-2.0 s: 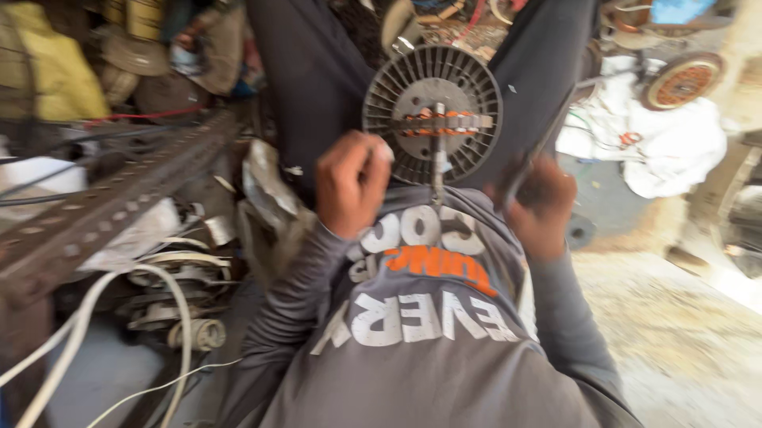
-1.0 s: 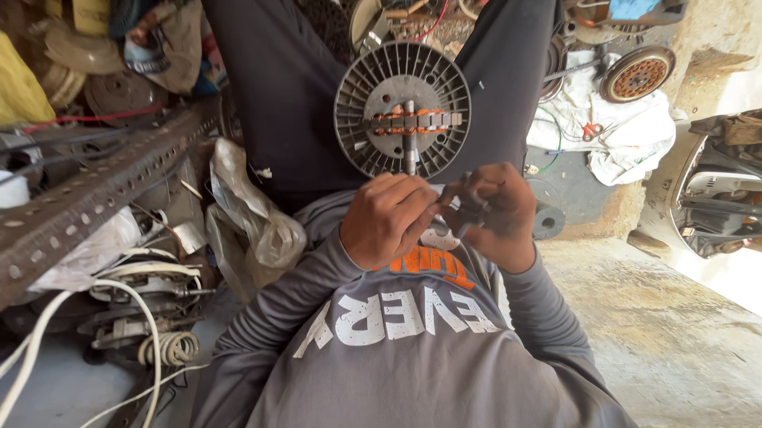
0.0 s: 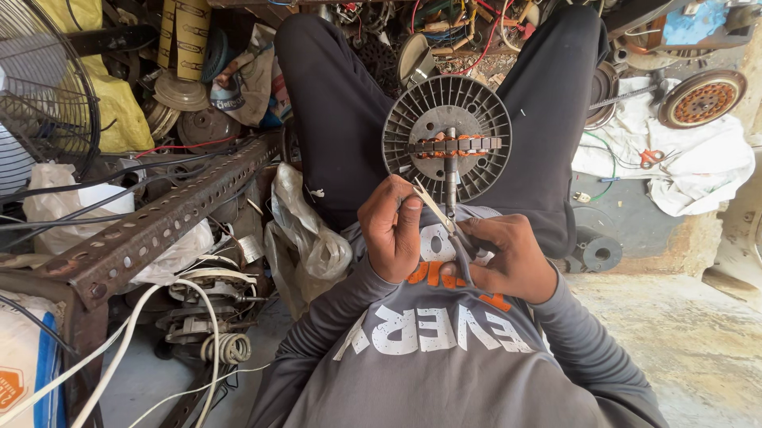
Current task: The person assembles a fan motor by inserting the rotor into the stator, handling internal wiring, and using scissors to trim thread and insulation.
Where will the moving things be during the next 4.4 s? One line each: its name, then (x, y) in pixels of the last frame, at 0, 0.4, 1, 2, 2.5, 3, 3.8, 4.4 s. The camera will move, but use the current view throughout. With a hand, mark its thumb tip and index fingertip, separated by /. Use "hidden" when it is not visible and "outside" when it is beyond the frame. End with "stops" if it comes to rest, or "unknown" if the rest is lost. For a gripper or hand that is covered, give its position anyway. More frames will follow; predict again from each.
metal scissors with grey handles: (455, 233) (454, 233) (456, 223) outside outside (582, 123) (525, 226) (482, 237)
left hand: (415, 193)/(418, 203) (414, 188)/(415, 202) (405, 184)/(413, 204) (385, 155)/(382, 160) (382, 152)/(379, 157) (458, 190)/(454, 173) (447, 203)/(447, 203) (449, 211)/(444, 199)
right hand: (446, 271)/(454, 235) (443, 275)/(455, 247) (458, 273)/(468, 247) outside outside (542, 113)/(560, 114) (454, 216)/(485, 196) (474, 280)/(486, 244)

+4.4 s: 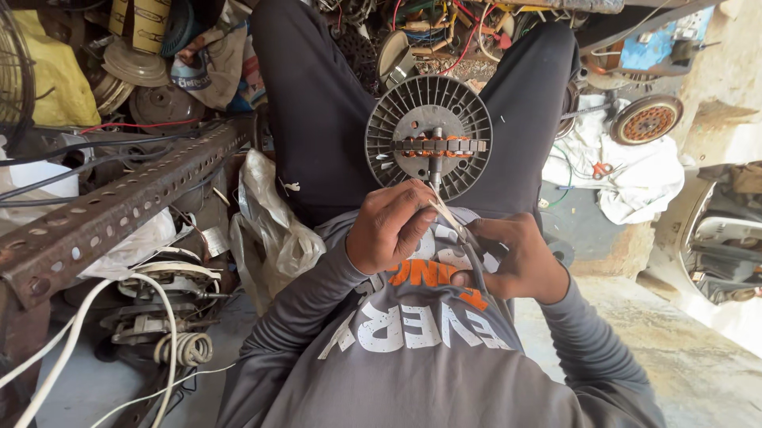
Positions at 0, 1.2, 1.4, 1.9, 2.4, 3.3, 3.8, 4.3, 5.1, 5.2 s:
metal scissors with grey handles: (464, 237) (469, 240) (470, 236) (470, 238) (467, 238) (467, 238) (464, 238) (564, 13) outside outside
left hand: (438, 210)/(433, 197) (426, 204)/(423, 210) (426, 202)/(426, 211) (428, 205)/(434, 213) (426, 208)/(429, 225) (423, 215)/(425, 233) (417, 212)/(420, 230) (388, 162)/(386, 155) stops
right hand: (455, 279)/(468, 244) (467, 279)/(487, 255) (465, 279)/(492, 257) (462, 286)/(494, 257) (460, 286)/(487, 257) (463, 287)/(491, 257) (460, 279)/(487, 253) (538, 24)/outside outside outside

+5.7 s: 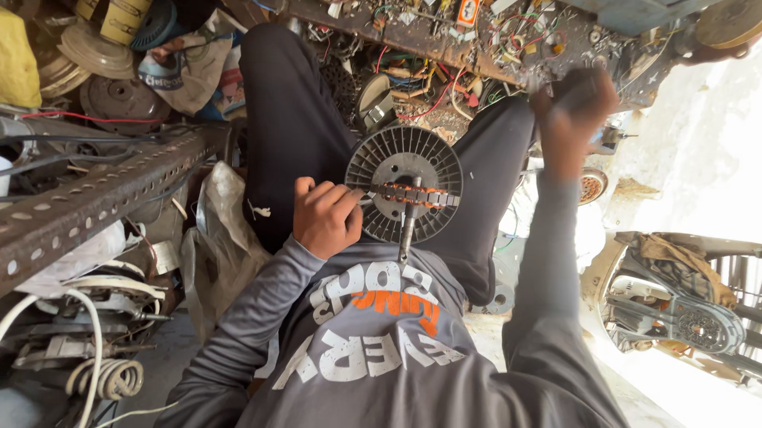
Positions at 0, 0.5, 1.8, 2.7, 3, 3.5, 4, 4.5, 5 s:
metal scissors with grey handles: (566, 89) (467, 262) (426, 263) (422, 248) (545, 130) (495, 34) (497, 23) (510, 19) (486, 38)
left hand: (358, 202)/(360, 194) (431, 279)/(427, 268) (397, 233)/(402, 241) (388, 227)/(398, 233) (373, 208)/(366, 208) (368, 207)/(366, 203) stops
right hand: (553, 80)/(561, 82) (439, 276)/(449, 258) (408, 294)/(443, 281) (409, 286)/(432, 259) (515, 138)/(528, 134) (503, 40)/(508, 22) (501, 33)/(508, 19) (503, 32)/(516, 21) (489, 46)/(494, 29)

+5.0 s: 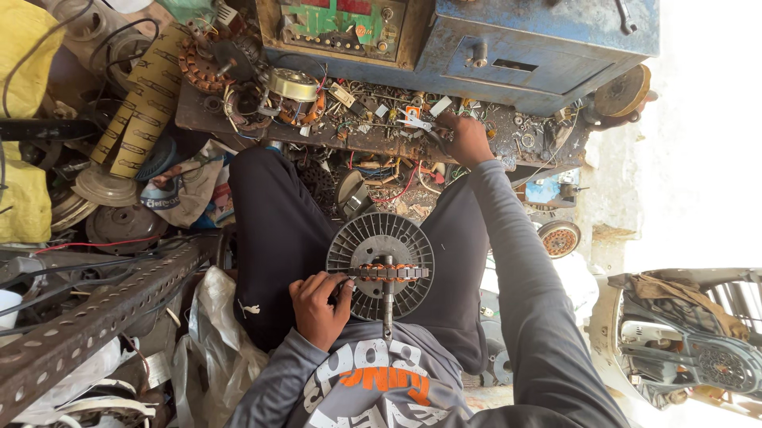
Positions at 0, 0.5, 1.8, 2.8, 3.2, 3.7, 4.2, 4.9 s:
metal scissors with grey handles: (431, 130) (446, 128) (455, 295) (402, 324) (403, 320) (406, 323) (406, 342) (418, 269)
small white insulation paper piece: hidden hidden hidden hidden hidden hidden (395, 347) (374, 309)
left hand: (350, 284)/(344, 279) (347, 287)/(343, 284) (385, 305)/(381, 287) (377, 295)/(378, 293) (376, 297)/(379, 300) (383, 299)/(388, 305) (392, 345)/(400, 347) (374, 312)/(367, 304)
right hand: (435, 135)/(436, 123) (445, 133)/(450, 121) (391, 314)/(422, 286) (385, 375)/(407, 348) (389, 366)/(412, 344) (390, 366)/(407, 346) (392, 363)/(402, 333) (420, 299)/(427, 292)

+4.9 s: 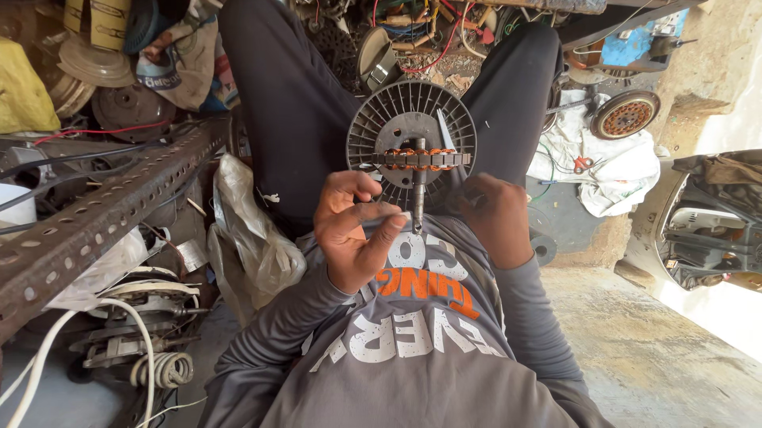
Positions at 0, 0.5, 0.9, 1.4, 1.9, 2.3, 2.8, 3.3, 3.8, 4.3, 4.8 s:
copper-wound stator with steel shaft: (420, 159) (420, 159) (420, 159) (409, 149) (419, 141) (414, 154) (409, 139) (405, 142) (404, 146) (403, 151) (402, 152)
small white insulation paper piece: (405, 216) (422, 236) (431, 225) (474, 151) (452, 222) (450, 182) (433, 152) hidden hidden hidden hidden
left hand: (405, 220)/(396, 210) (420, 232)/(415, 231) (424, 215)/(418, 218) (434, 216)/(420, 182) (439, 202)/(426, 146) (407, 164)/(414, 110) (407, 146)/(397, 114) (402, 158)/(403, 147) (407, 169)/(402, 151) (400, 172)/(406, 149) (399, 173)/(403, 153)
right hand: (456, 197)/(465, 189) (421, 240)/(432, 226) (441, 220)/(451, 211) (466, 147)/(474, 143) (447, 204)/(454, 201) (445, 171)/(452, 169) (428, 141)/(433, 136) (421, 140)/(422, 138) (421, 145)/(416, 135) (427, 149)/(414, 139) (434, 155)/(412, 141)

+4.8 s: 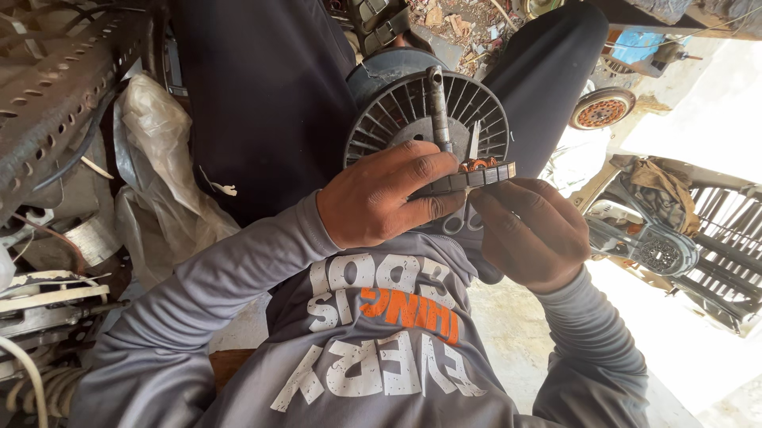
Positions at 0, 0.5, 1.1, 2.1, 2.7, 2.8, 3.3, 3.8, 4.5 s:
copper-wound stator with steel shaft: (451, 182) (450, 174) (442, 160) (445, 155) (449, 174) (448, 168) (449, 177) (452, 161) (452, 161)
left hand: (445, 216)/(459, 193) (450, 201)/(465, 175) (451, 195)/(425, 99) (461, 182)/(447, 129) (454, 185)/(478, 139) (458, 188)/(476, 138) (410, 187)/(396, 141) (370, 174)/(362, 166) (369, 170)/(367, 162)
right hand: (496, 204)/(481, 187) (487, 200)/(479, 178) (458, 189)/(489, 180) (460, 189)/(485, 183) (458, 177)/(472, 181) (456, 179)/(473, 181) (495, 194)/(513, 176) (511, 209)/(520, 205) (487, 222)/(498, 217)

